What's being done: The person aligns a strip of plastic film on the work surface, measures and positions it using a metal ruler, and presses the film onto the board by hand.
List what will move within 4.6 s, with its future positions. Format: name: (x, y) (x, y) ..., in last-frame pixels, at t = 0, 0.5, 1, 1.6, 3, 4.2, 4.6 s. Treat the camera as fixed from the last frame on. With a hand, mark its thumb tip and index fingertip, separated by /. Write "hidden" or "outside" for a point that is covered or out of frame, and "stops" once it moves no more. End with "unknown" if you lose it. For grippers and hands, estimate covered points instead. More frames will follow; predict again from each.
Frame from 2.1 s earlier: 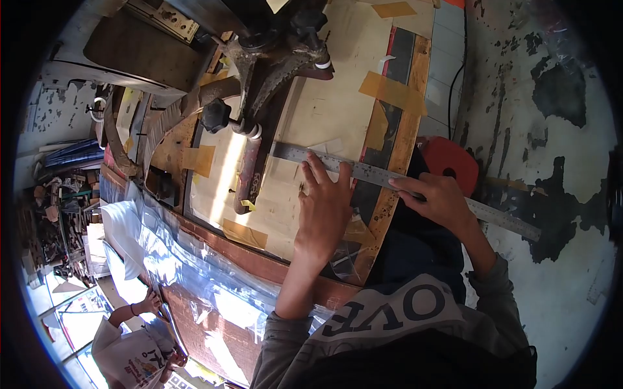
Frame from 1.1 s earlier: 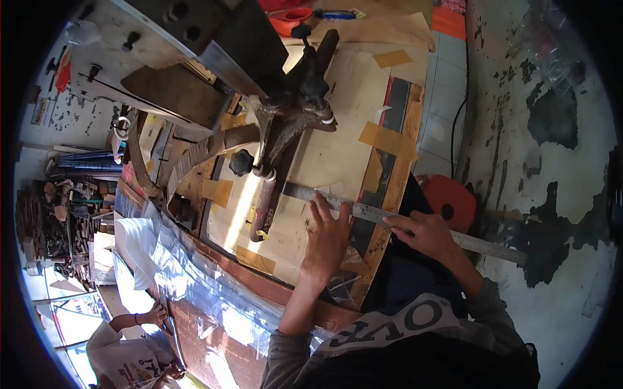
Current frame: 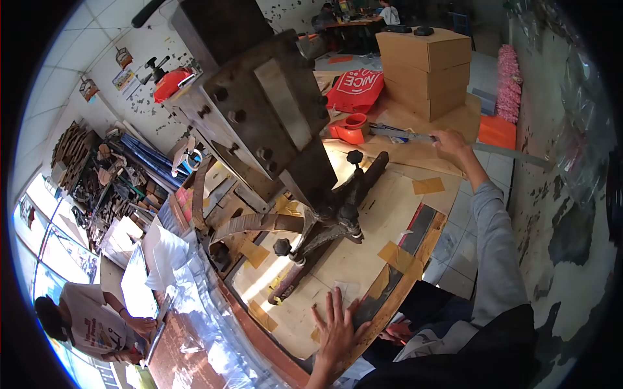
long metal ruler: (461, 145) (432, 133) (424, 131) stops
clear plastic film strip: (343, 296) (340, 309) (392, 270) (387, 294) (332, 270) (338, 281) (334, 274)
left hand: (371, 323)/(354, 300) (359, 323)/(324, 312) (400, 275)/(376, 259) (376, 370)/(355, 362) (276, 363)/(260, 349) (326, 329)/(314, 332) (308, 309)/(299, 314)
right hand: (433, 144)/(431, 134) (408, 136)/(403, 127) (405, 231)/(397, 229) (397, 207)/(398, 210) (394, 182)/(390, 175) (404, 200)/(401, 196) (396, 200)/(385, 193)

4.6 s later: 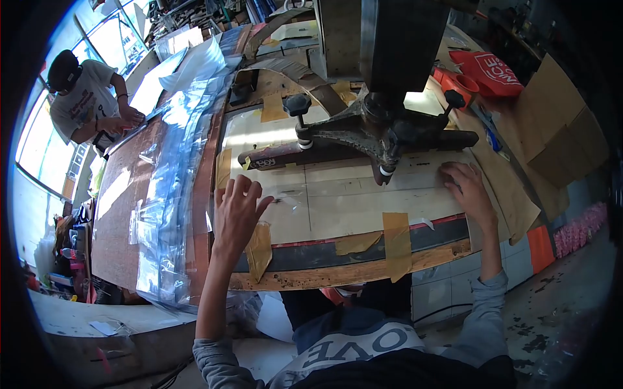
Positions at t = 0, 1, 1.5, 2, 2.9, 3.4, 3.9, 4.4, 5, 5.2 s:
clear plastic film strip: (326, 190) (335, 217) (341, 216) (348, 213) (334, 213) (335, 212) (331, 213) (330, 214) (322, 181) (331, 182)
left hand: (268, 200)/(255, 197) (257, 232)/(266, 223) (252, 241)/(269, 223) (256, 249)/(261, 221) (323, 254)/(315, 208) (339, 250)/(322, 208) (350, 249)/(341, 204) (297, 254)/(279, 214) (288, 213)/(278, 183) (280, 212)/(265, 189)
right hand: (448, 186)/(445, 169) (460, 193)/(459, 190) (465, 204)/(459, 194) (468, 206)/(461, 196) (432, 216)/(439, 191) (394, 217)/(411, 189) (379, 230)/(378, 206) (440, 215)/(434, 200) (435, 189)/(441, 168) (436, 192)/(440, 177)

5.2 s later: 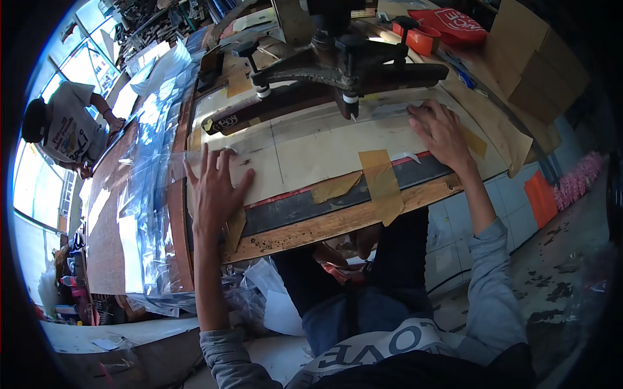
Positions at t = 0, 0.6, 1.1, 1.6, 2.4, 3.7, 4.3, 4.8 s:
clear plastic film strip: (297, 129) (297, 118) (299, 115) (295, 109) (296, 114) stops
left hand: (250, 172)/(233, 152) (243, 166)/(229, 142) (240, 158)/(228, 135) unknown
right hand: (412, 123)/(415, 111) (414, 114)/(415, 99) (409, 108)/(413, 92) (409, 107)/(412, 90) (407, 109)/(412, 89) (410, 109)/(420, 91) (420, 108)/(429, 99) (430, 114)/(433, 110)

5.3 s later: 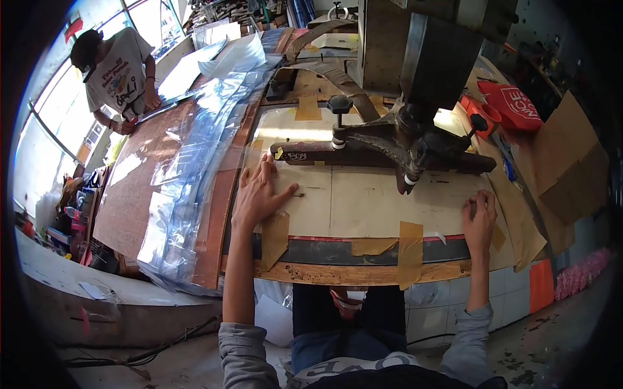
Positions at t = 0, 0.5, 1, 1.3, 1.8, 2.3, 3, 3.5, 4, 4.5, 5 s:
left hand: (296, 185)/(266, 156) (274, 264)/(266, 251) (266, 278)/(264, 253) (267, 280)/(265, 255) (270, 283)/(264, 259) (266, 288)/(251, 262) (380, 282)/(384, 269) (385, 281)/(385, 268) (385, 280)/(386, 269) (385, 280)/(386, 266) (371, 281)/(382, 273)
right hand: (469, 204)/(473, 201) (414, 294)/(415, 294) (362, 307)/(368, 307) (359, 309)/(364, 308) (357, 307)/(363, 307) (352, 294)/(356, 294) (399, 290)/(403, 269) (400, 275)/(398, 256) stops

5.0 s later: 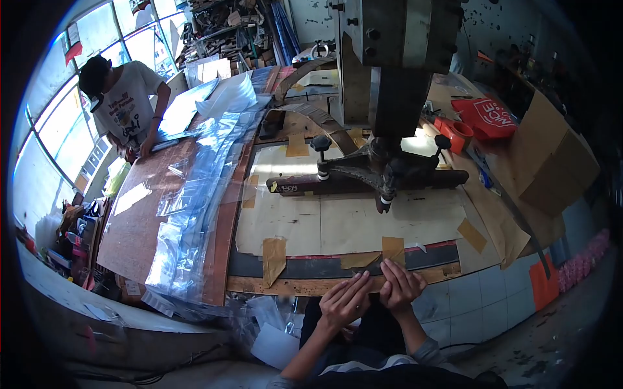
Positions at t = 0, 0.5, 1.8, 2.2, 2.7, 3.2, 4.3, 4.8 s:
clear plastic film strip: (338, 192) (338, 192) (336, 207) (341, 205) (343, 201) (347, 204) stops
left hand: (360, 290)/(369, 281) (260, 236)/(245, 215) (276, 218)/(276, 206) (270, 214)/(273, 200) (263, 212)/(266, 195) (280, 218)/(282, 200) (277, 223)/(285, 206) (283, 230)/(291, 215)
right hand: (388, 280)/(385, 264) (389, 281)/(386, 265) (413, 231)/(416, 215) (413, 232)/(416, 210) (422, 221)/(429, 200) (427, 213)/(436, 193) (428, 212)/(426, 192) (428, 211)/(421, 191)

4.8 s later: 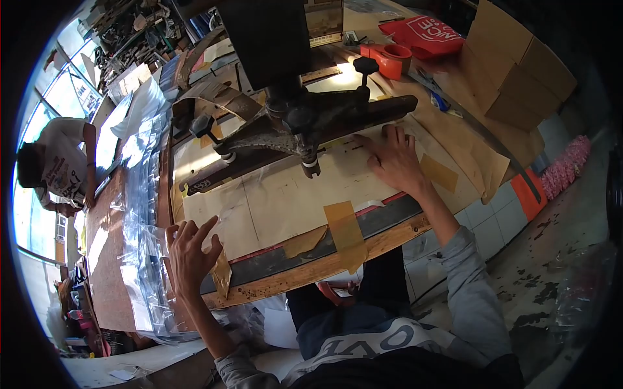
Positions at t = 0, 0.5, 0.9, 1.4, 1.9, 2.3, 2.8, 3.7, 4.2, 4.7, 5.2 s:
clear plastic film strip: (273, 182) (270, 177) (277, 170) (282, 165) (279, 170) (276, 168) (280, 167) (293, 172) (298, 163) (293, 164) (291, 163)
left hand: (212, 237)/(213, 218) (189, 222)/(192, 205) (221, 220)/(219, 199) (271, 196)/(274, 179) (234, 200)/(234, 182) (233, 199)/(235, 181) (221, 201)/(229, 187) (254, 231)/(260, 212) (278, 196)/(285, 172) (288, 183)/(290, 167) (282, 182)/(287, 164)
right hand: (374, 157)/(359, 136) (375, 157)/(363, 136) (394, 142)/(397, 127) (396, 144)/(392, 125) (397, 141)/(399, 128) (398, 141)/(399, 127) (397, 141)/(399, 127) (396, 140)/(400, 126) (367, 157)/(361, 145) (342, 161)/(328, 147) (342, 161)/(329, 146)

